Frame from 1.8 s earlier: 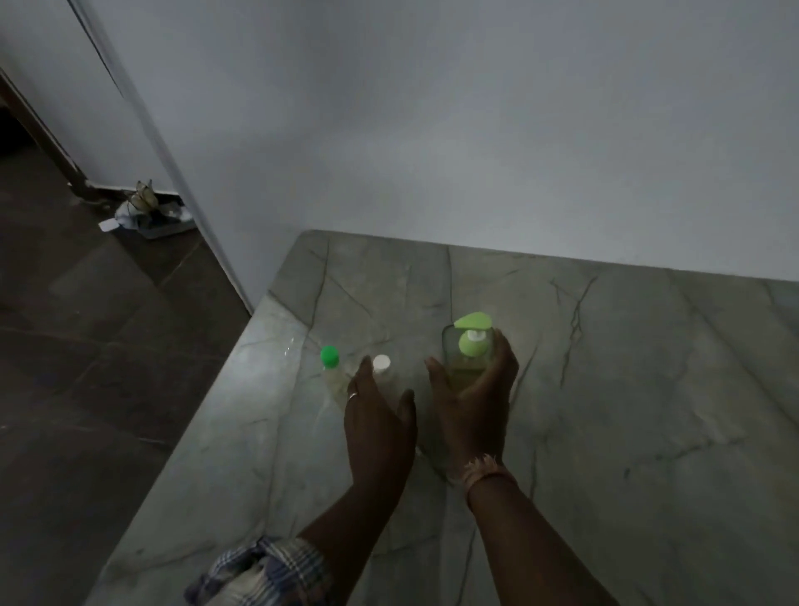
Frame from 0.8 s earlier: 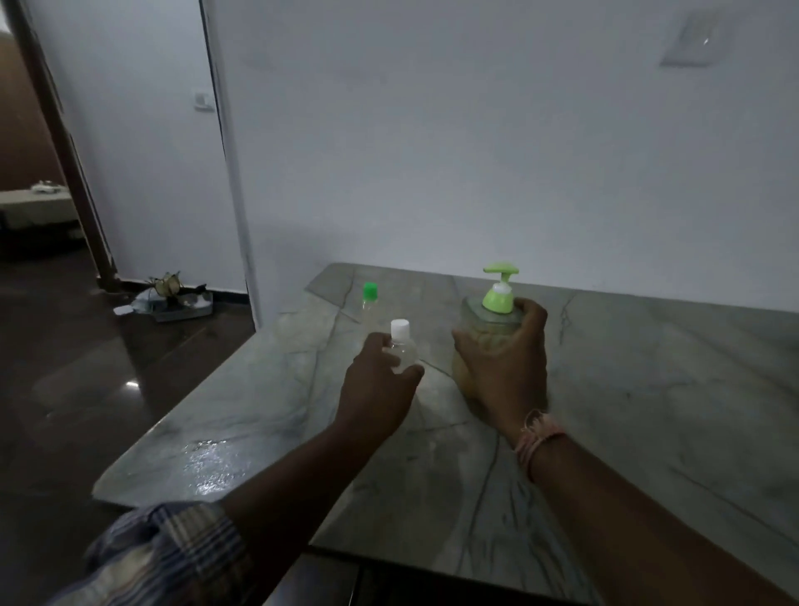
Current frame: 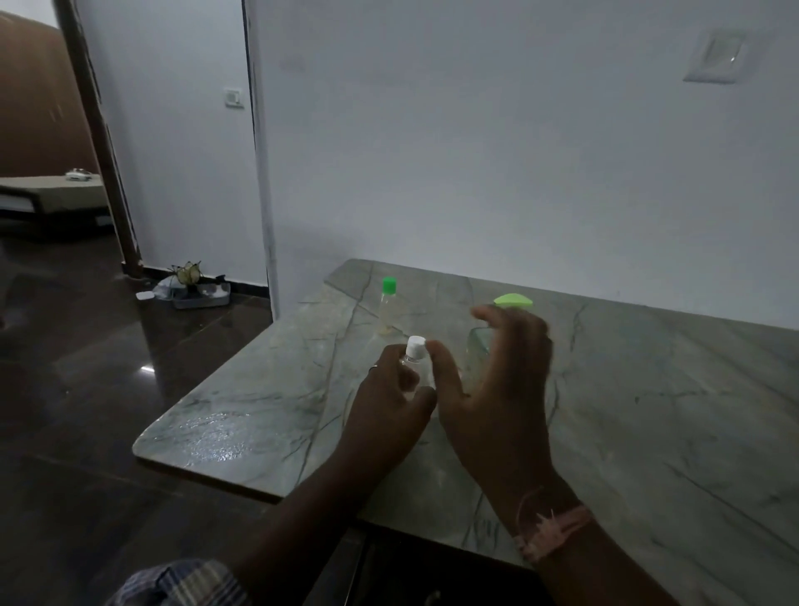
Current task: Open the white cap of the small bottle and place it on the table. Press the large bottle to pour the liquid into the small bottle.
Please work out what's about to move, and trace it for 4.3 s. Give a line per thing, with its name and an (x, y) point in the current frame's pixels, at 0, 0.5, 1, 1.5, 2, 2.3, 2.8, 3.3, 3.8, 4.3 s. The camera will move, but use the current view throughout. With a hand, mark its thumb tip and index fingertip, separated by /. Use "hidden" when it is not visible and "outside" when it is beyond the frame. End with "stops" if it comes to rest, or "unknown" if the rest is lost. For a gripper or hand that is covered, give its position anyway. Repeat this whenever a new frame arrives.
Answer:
small clear plastic bottle: (416, 376) (405, 379) (397, 377) (397, 385) (395, 381) (386, 374) (328, 363) (348, 361) (405, 351) (457, 315)
white bottle cap: (416, 346) (417, 349) (402, 349) (399, 346) (397, 343) (383, 333) (353, 354) (351, 357) stops
left hand: (439, 380)/(426, 357) (433, 385)/(426, 360) (422, 384)/(404, 363) (422, 387)/(398, 359) (420, 380)/(399, 355) (416, 377)/(382, 348) (354, 356)/(326, 341) (374, 366)/(347, 337) (422, 365)/(403, 327) (468, 330)/(470, 300)
right hand: (435, 345)/(481, 307) (402, 345)/(407, 348) (392, 353)/(397, 326) (383, 344)/(392, 346) (383, 346)/(375, 340) (390, 340)/(352, 336) (352, 353)/(354, 348) (380, 307)/(380, 309) (482, 231)/(482, 257) (511, 249)/(481, 286)

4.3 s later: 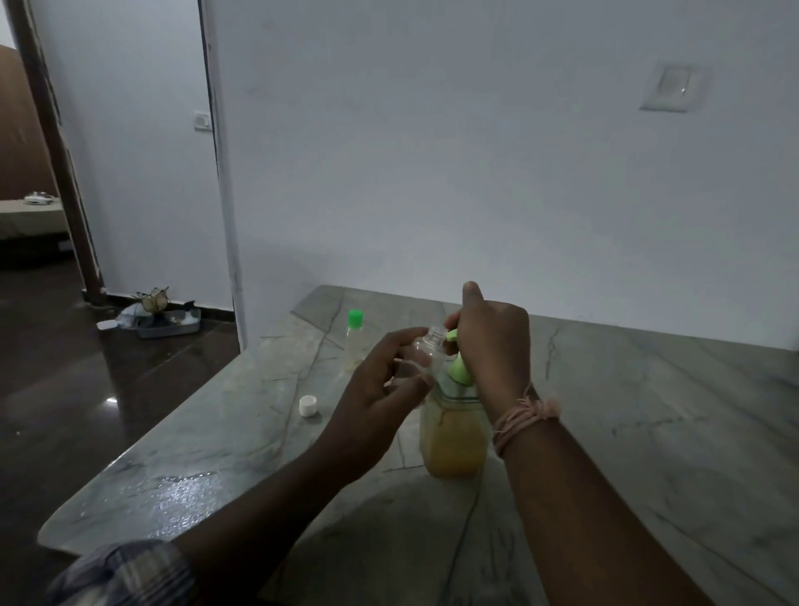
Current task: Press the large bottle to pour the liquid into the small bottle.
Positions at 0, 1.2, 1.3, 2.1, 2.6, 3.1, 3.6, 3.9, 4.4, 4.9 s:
small clear plastic bottle: (418, 359) (402, 359) (402, 358) (409, 368) stops
left hand: (431, 375)/(433, 340) (415, 361)/(408, 353) (403, 355)/(409, 354) (392, 360)/(419, 356) (378, 346)/(421, 362) (384, 348)/(424, 364) (383, 354)/(422, 364) (380, 345)/(422, 365) (380, 361)/(412, 394) (390, 359)/(409, 389)
right hand: (475, 283)/(446, 322) (455, 310)/(451, 306) (456, 310)/(451, 312) (459, 321)/(452, 322) (457, 318)/(456, 324) (458, 317)/(458, 320) (465, 313)/(456, 314) (460, 325)/(450, 318) (457, 321)/(457, 337) (459, 314)/(462, 333)

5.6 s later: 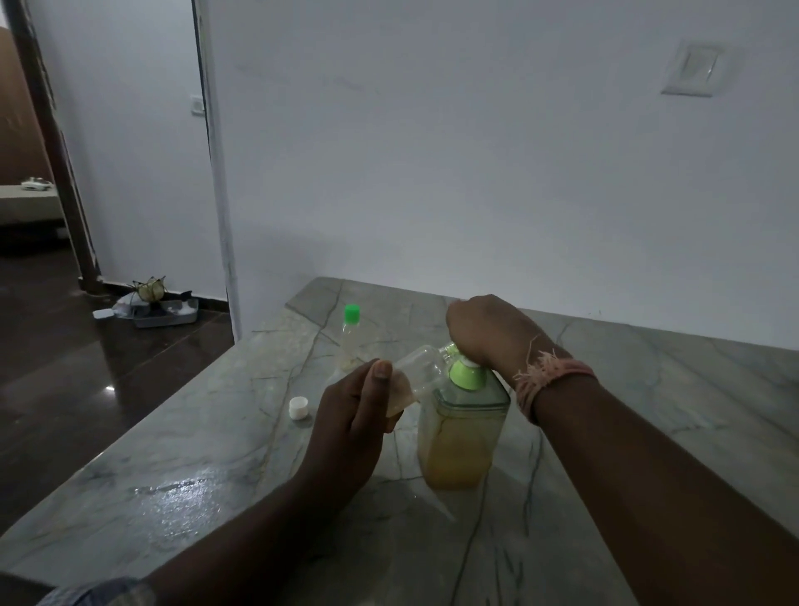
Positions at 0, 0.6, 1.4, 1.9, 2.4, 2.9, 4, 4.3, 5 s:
right hand: (468, 320)/(461, 322) (467, 321)/(473, 339) (477, 314)/(476, 312) (472, 319)/(471, 335) (468, 310)/(469, 322) (474, 321)/(470, 336) (468, 313)/(466, 321) (468, 319)/(472, 339) (467, 306)/(462, 322)

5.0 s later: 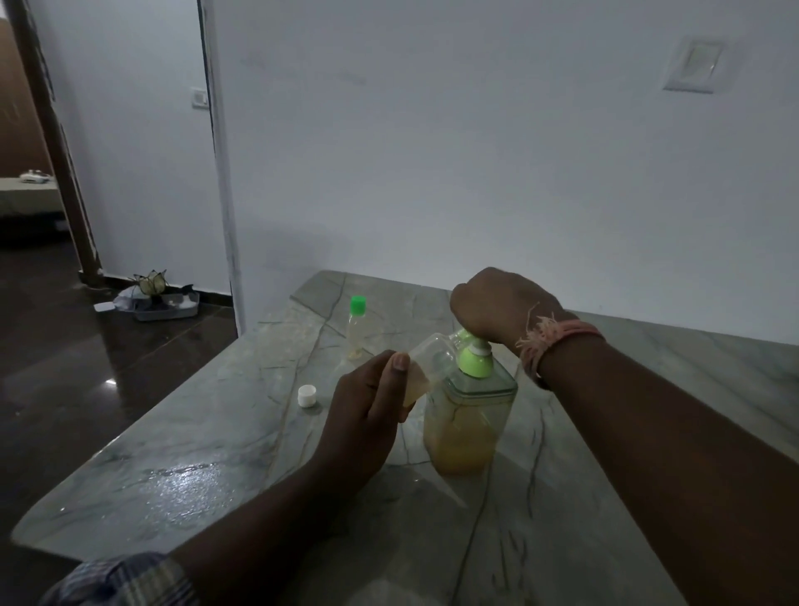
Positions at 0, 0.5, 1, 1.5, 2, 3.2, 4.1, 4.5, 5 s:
right hand: (473, 298)/(467, 313) (473, 302)/(472, 324) (472, 300)/(473, 322) (475, 295)/(469, 316) (462, 286)/(473, 315) (455, 293)/(463, 321) (454, 294)/(469, 322) (452, 289)/(468, 315) (465, 294)/(463, 312)

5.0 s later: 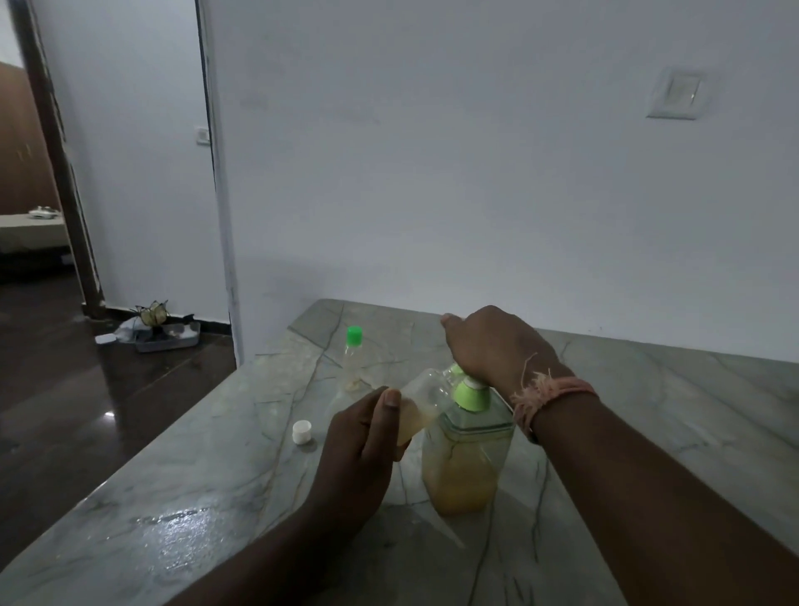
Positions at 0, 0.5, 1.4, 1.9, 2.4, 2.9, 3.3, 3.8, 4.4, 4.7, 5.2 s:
left hand: (398, 391)/(412, 428) (395, 392)/(413, 426) (397, 393)/(415, 427) (395, 390)/(416, 419) (396, 387)/(419, 400) (410, 391)/(426, 389) stops

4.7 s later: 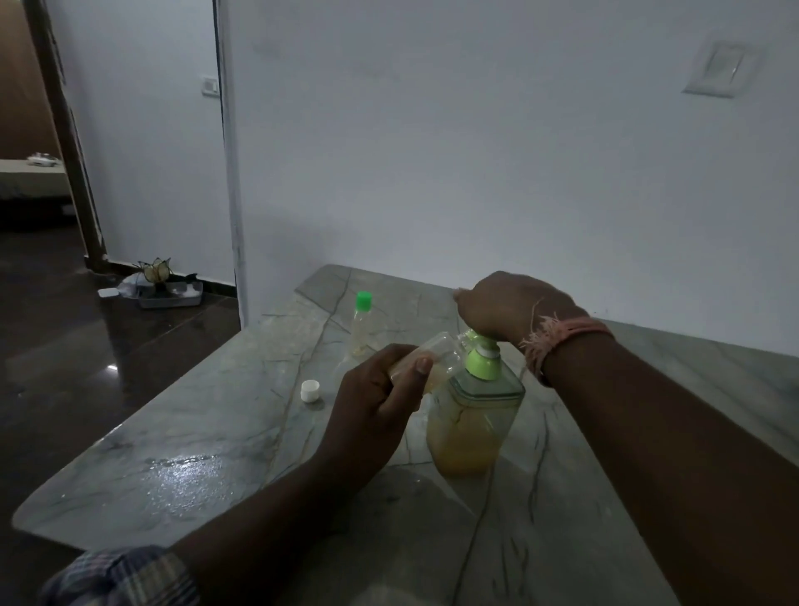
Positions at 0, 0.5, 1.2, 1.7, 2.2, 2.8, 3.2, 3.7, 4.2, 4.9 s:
left hand: (422, 355)/(434, 360) (424, 357)/(436, 360) (423, 358)/(435, 364) (421, 361)/(432, 364) (423, 362)/(433, 370) (424, 360)/(434, 365) (442, 370)/(437, 362) (448, 384)/(440, 361) stops
right hand: (464, 293)/(481, 320) (463, 292)/(481, 321) (476, 298)/(471, 314) (480, 299)/(469, 304) (477, 300)/(468, 307) (478, 305)/(471, 313) (475, 306)/(469, 314) (473, 302)/(474, 323) (476, 307)/(468, 310) (468, 301)/(472, 321)

